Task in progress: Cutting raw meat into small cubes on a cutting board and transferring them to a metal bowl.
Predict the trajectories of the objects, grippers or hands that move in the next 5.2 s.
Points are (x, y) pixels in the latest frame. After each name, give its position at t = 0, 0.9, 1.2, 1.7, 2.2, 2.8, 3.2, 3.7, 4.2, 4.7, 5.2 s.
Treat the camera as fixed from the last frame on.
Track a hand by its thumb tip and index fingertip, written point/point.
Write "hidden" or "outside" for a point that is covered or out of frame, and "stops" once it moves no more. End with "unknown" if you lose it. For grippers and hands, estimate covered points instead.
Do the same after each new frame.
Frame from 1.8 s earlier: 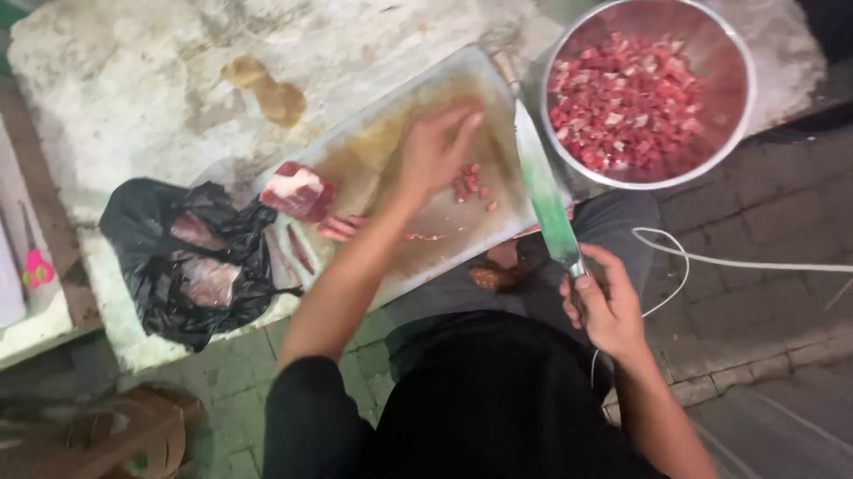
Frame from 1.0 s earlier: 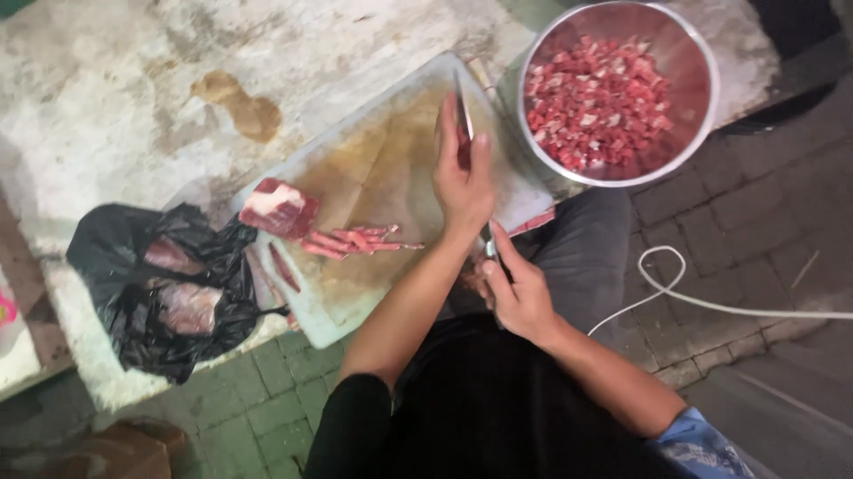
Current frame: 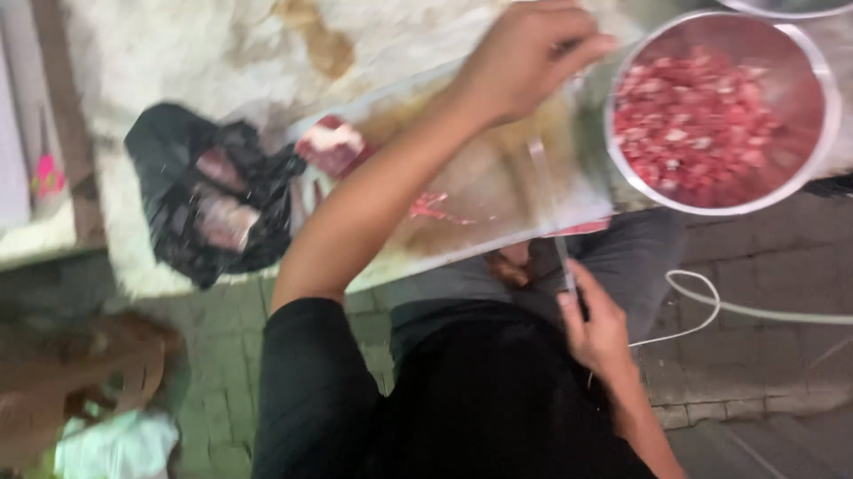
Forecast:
kitchen knife: (558, 242) (538, 215) (555, 214) (538, 210) (575, 210) (548, 211) (549, 218) (564, 209) (579, 207) (564, 212) (559, 222)
raw meat strips: (433, 209) (453, 182) (437, 179) (454, 169) (454, 169) (454, 169) (454, 169) (495, 148) (547, 145) (565, 140) hidden
raw meat strips: hidden hidden hidden (403, 153) (476, 156) (423, 165) (419, 179) stops
left hand: (617, 44)/(569, 60) (457, 188)/(441, 183) (431, 195)/(428, 186) (411, 157)/(411, 146) (475, 165)/(476, 156) (433, 163)/(412, 153) (448, 154)/(412, 129) (519, 162)/(521, 148) (537, 175)/(537, 152) (541, 179)/(547, 170) (536, 175)/(539, 172)
right hand: (566, 297)/(571, 264) (553, 276)/(556, 246) (566, 277)/(571, 248) (556, 274)/(559, 245) (585, 278)/(591, 250) (563, 276)/(566, 247) (562, 281)/(564, 253) (574, 273)/(579, 244) (585, 274)/(593, 245) (580, 283)/(582, 244) (576, 297)/(576, 257)

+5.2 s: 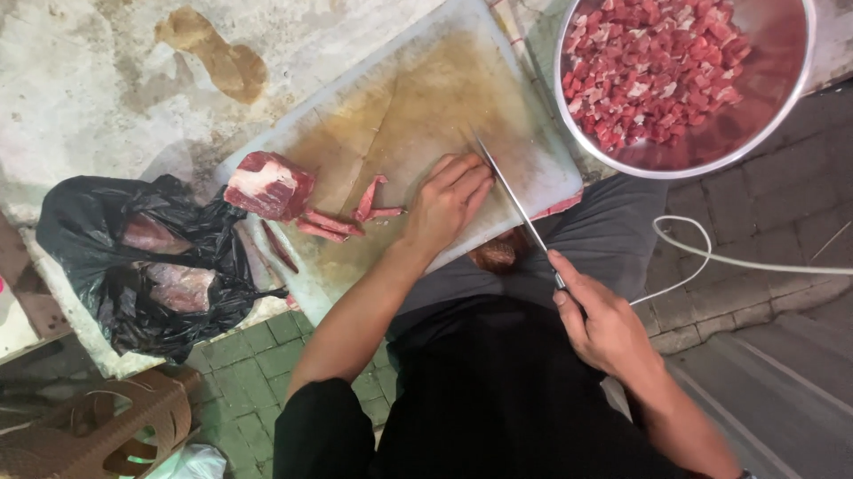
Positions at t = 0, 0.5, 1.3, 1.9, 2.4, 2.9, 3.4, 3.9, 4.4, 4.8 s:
kitchen knife: (526, 220) (498, 172) (489, 163) (490, 172) (513, 205) (514, 212) (490, 175) (491, 167) (499, 204) (500, 201)
raw meat strips: hidden hidden (472, 190) hidden hidden hidden hidden (460, 217) hidden hidden
left hand: (490, 179)/(493, 174) (492, 176)/(492, 174) (485, 189)/(485, 179) (487, 183)/(486, 178) (486, 182)/(488, 177) (488, 180)/(487, 176) (483, 183)/(485, 177) (474, 201)/(474, 182) (476, 194)/(478, 187) (475, 188)/(476, 185)
right hand: (560, 295)/(552, 255) (530, 244)/(521, 203) (532, 230)/(518, 190) (532, 239)/(515, 198) (557, 278)/(541, 230) (551, 284)/(539, 240) (524, 248)/(514, 204) (525, 231)/(514, 191) (541, 276)/(526, 239) (540, 267)/(524, 231)

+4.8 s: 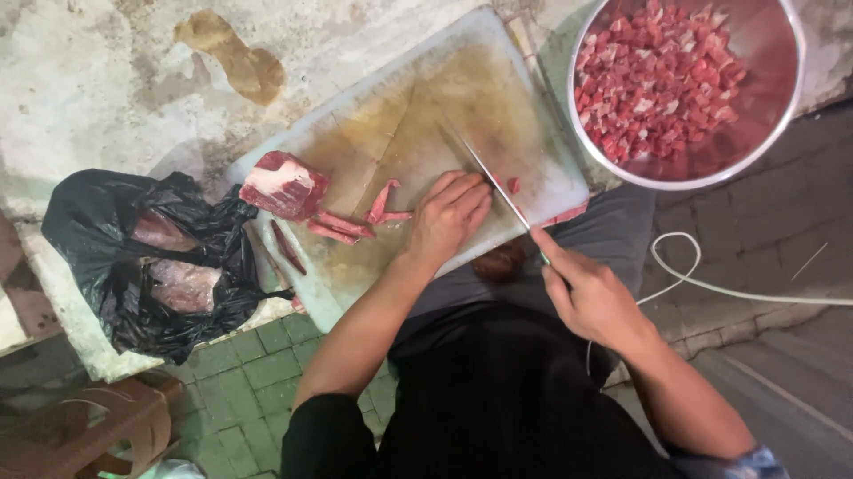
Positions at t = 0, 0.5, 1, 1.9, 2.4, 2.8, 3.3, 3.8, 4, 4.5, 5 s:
kitchen knife: (512, 208) (500, 191) (487, 168) (491, 168) (507, 217) (501, 214) (497, 207) (519, 233) (509, 219) (509, 211) (489, 162)
left hand: (490, 194)/(491, 190) (492, 194)/(492, 191) (494, 193)/(495, 190) (485, 206)/(488, 197) (484, 201)/(484, 199) (483, 200)/(485, 199) (484, 198)/(484, 202) (484, 197)/(484, 201) (483, 199)/(484, 201) (485, 197)/(487, 196) (486, 219)/(484, 205)
right hand: (549, 272)/(535, 237) (535, 253)/(522, 213) (526, 234)/(512, 192) (532, 235)/(516, 195) (542, 273)/(523, 234) (532, 267)/(514, 228) (524, 260)/(509, 224) (560, 298)/(538, 254) (540, 276)/(522, 238) (543, 268)/(525, 232) (531, 222)/(516, 187)

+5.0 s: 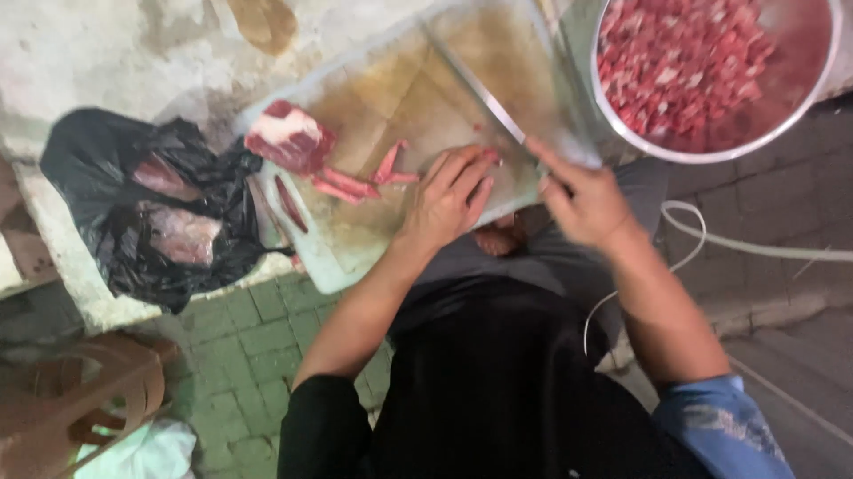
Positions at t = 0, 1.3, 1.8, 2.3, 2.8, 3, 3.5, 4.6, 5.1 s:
kitchen knife: (501, 116) (617, 227) (574, 191) (551, 151) (650, 237) (662, 227) (554, 204) (525, 200) (506, 178)
handful of meat cubes: (513, 136) (513, 136) (520, 135) (531, 101) hidden hidden hidden hidden hidden
left hand: (494, 174)/(493, 160) (529, 170)/(537, 109) (508, 165)/(508, 114) (531, 131)/(536, 74) (662, 2)/outside outside/(663, 5) (484, 163)/(482, 149) (485, 162)/(486, 163) (481, 161)/(484, 163)
right hand: (540, 182)/(527, 143) (644, 290)/(689, 285) (593, 245)/(596, 225) (567, 210)/(573, 189) (661, 312)/(667, 291) (666, 311)/(682, 292) (579, 272)/(586, 246) (545, 252)/(544, 231) (526, 228)/(524, 207)

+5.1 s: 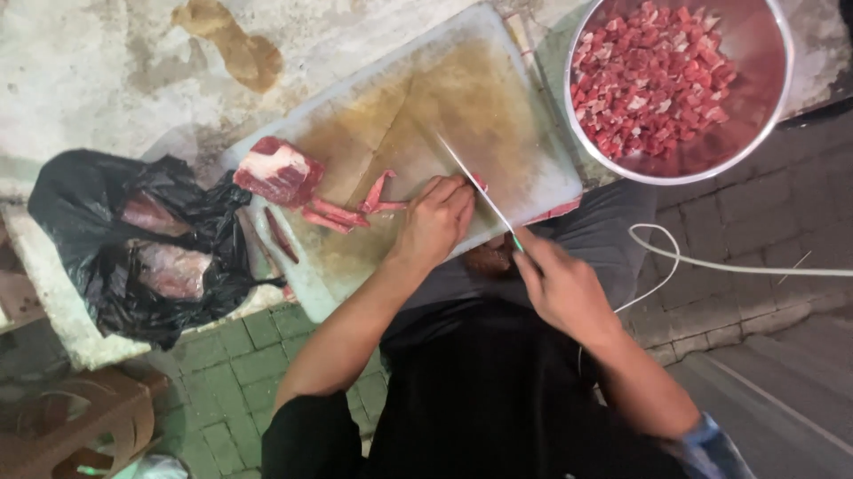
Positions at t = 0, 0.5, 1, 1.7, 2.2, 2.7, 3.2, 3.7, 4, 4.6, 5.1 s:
kitchen knife: (494, 209) (489, 194) (500, 210) (559, 220) (627, 248) (571, 261) (570, 242) (517, 216) (511, 226) (519, 242) (509, 227)
left hand: (470, 194)/(473, 195) (471, 192)/(473, 195) (472, 191)/(475, 194) (510, 174)/(509, 163) (670, 57)/(724, 44) (647, 77)/(685, 86) (451, 188)/(446, 187) (474, 191)/(476, 181) (473, 186)/(477, 185) (468, 183)/(469, 192) (474, 188)/(476, 186)
right hand: (516, 257)/(513, 236) (515, 249)/(510, 224) (523, 256)/(519, 230) (590, 272)/(579, 258) (633, 314)/(640, 297) (593, 326)/(597, 310) (588, 304)/(592, 277) (546, 280)/(545, 244) (542, 284)/(533, 251) (554, 306)/(543, 266) (538, 281)/(523, 247)

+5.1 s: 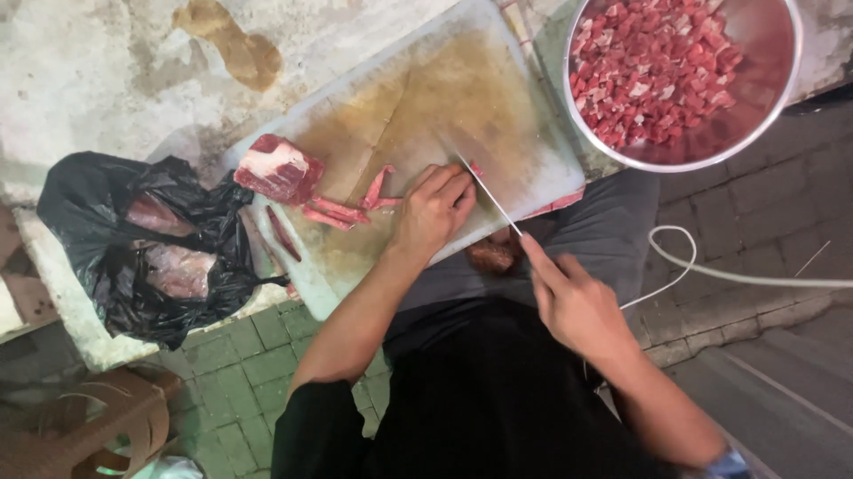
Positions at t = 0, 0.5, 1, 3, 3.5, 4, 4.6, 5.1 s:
kitchen knife: (509, 221) (532, 201) (537, 216) (466, 132) (466, 132) (466, 132) (461, 121) (558, 135)
raw meat strips: (376, 190) (376, 190) (376, 190) (376, 190) (407, 209) (466, 169) (416, 188) (473, 176)
left hand: (472, 182)/(474, 181) (471, 179)/(471, 166) (488, 168)/(491, 160) (372, 188)/(393, 177) (391, 209)/(393, 204) (464, 174)/(469, 176) (422, 190)/(423, 169) (483, 177)/(478, 169)
right hand: (540, 275)/(524, 242) (567, 254)/(558, 218) (558, 265)/(554, 234) unknown

